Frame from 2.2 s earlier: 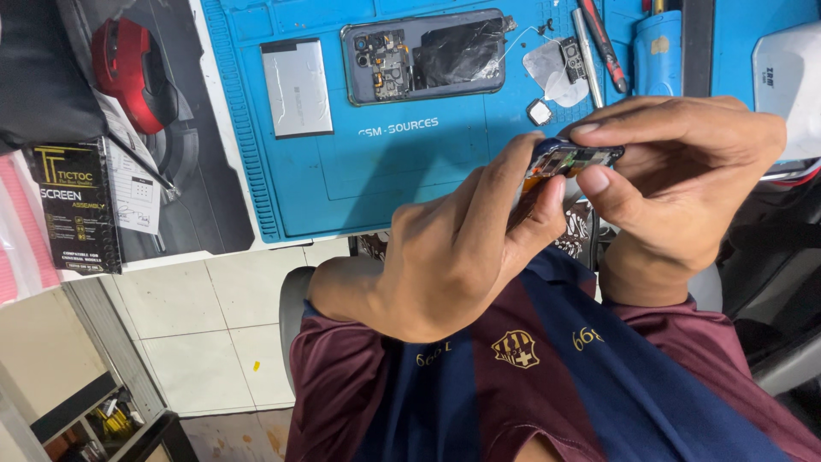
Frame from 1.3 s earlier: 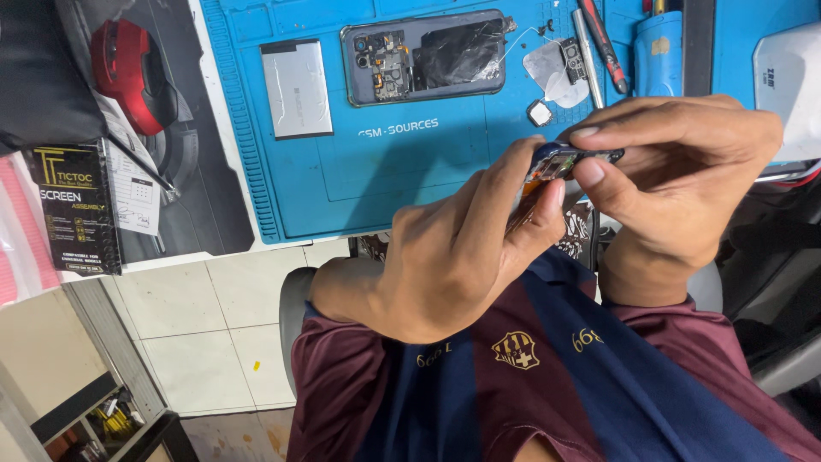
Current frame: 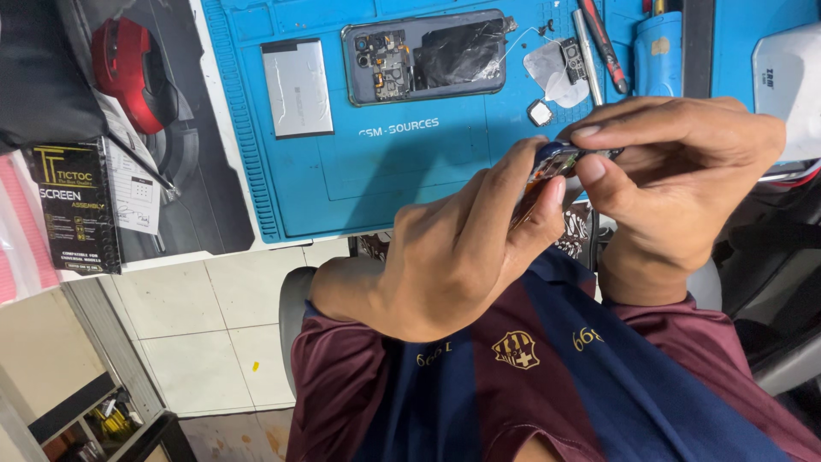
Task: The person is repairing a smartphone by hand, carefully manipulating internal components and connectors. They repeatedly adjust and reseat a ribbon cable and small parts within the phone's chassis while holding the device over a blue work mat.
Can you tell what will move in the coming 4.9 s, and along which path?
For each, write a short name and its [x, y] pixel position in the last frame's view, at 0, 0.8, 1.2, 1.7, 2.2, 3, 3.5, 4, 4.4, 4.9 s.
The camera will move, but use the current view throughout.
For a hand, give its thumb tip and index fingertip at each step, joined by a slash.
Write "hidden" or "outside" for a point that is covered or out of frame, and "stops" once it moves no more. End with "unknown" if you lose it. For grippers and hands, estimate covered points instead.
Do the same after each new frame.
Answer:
opened smartphone chassis with orange ribbon cable: [558, 168] [548, 167] [551, 169] [545, 183] [535, 190] [534, 201] [534, 201] [524, 211] [516, 220] [507, 215]
left hand: [557, 184]/[529, 138] [556, 183]/[524, 135] [556, 189]/[527, 140] [567, 196]/[526, 147] [564, 188]/[527, 153] [561, 206]/[530, 165] [564, 210]/[537, 160] [559, 206]/[532, 163] [559, 206]/[537, 166] [551, 191]/[531, 152]
right hand: [582, 150]/[598, 121] [579, 158]/[590, 123] [579, 157]/[593, 126] [577, 158]/[595, 133] [577, 167]/[588, 134] [579, 187]/[586, 155] [565, 213]/[586, 165] [587, 218]/[592, 165] [597, 213]/[587, 171] [567, 211]/[581, 172]

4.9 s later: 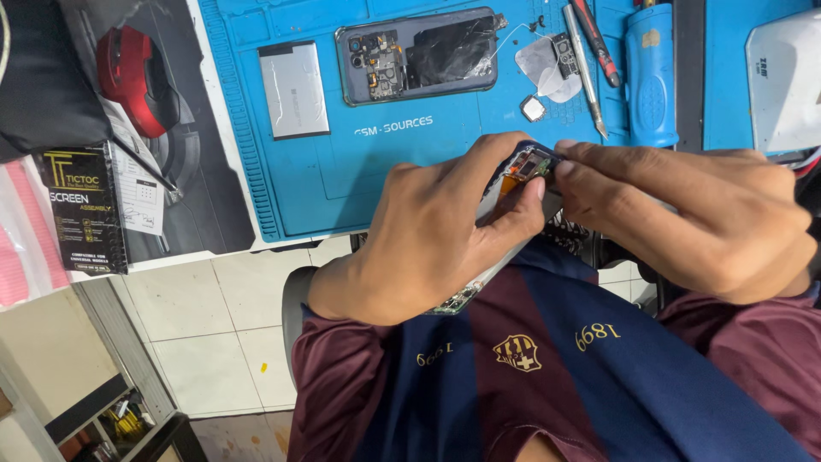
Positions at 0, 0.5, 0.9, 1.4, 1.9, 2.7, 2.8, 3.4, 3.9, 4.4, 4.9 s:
opened smartphone chassis with orange ribbon cable: [500, 213] [504, 220] [494, 234] [491, 223] [494, 231] [503, 235] [508, 234] [510, 252] [507, 261] [508, 262] [510, 279]
left hand: [545, 188]/[523, 149] [549, 201]/[532, 156] [546, 207]/[533, 169] [549, 199]/[532, 158] [550, 209]/[534, 167] [553, 220]/[544, 169] [555, 224]/[542, 172] [556, 228]/[544, 175] [553, 241]/[554, 176] [553, 232]/[552, 171] [551, 245]/[572, 181]
right hand: [561, 207]/[573, 167] [568, 210]/[564, 164] [601, 213]/[556, 183] [631, 196]/[563, 163] [604, 208]/[568, 182] [577, 227]/[591, 191] [571, 236]/[592, 196] [579, 213]/[606, 192] [605, 218]/[630, 202] [599, 208]/[602, 205] [608, 231]/[623, 204]

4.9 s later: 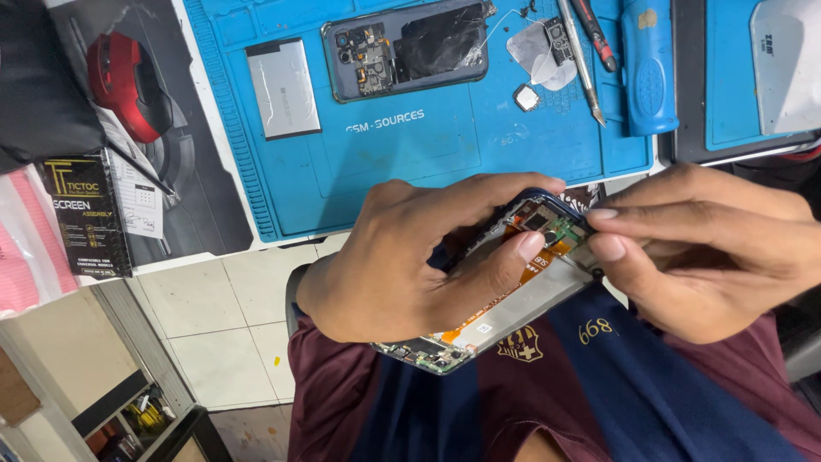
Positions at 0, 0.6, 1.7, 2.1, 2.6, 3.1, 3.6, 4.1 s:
opened smartphone chassis with orange ribbon cable: [495, 282] [504, 274] [503, 289] [524, 245] [545, 234] [553, 220] [540, 213] [520, 195]
left hand: [532, 248]/[552, 181] [543, 259]/[549, 194] [542, 261]/[561, 205] [554, 239]/[570, 157] [566, 238]/[576, 137] [563, 237]/[571, 136] [551, 223]/[554, 132] [543, 205]/[546, 106]
right hand: [600, 229]/[613, 201] [610, 226]/[615, 208] [618, 259]/[635, 232] [604, 250]/[635, 229] [602, 269]/[626, 230] [584, 260]/[618, 236] [563, 239]/[601, 229] [536, 220]/[572, 208]

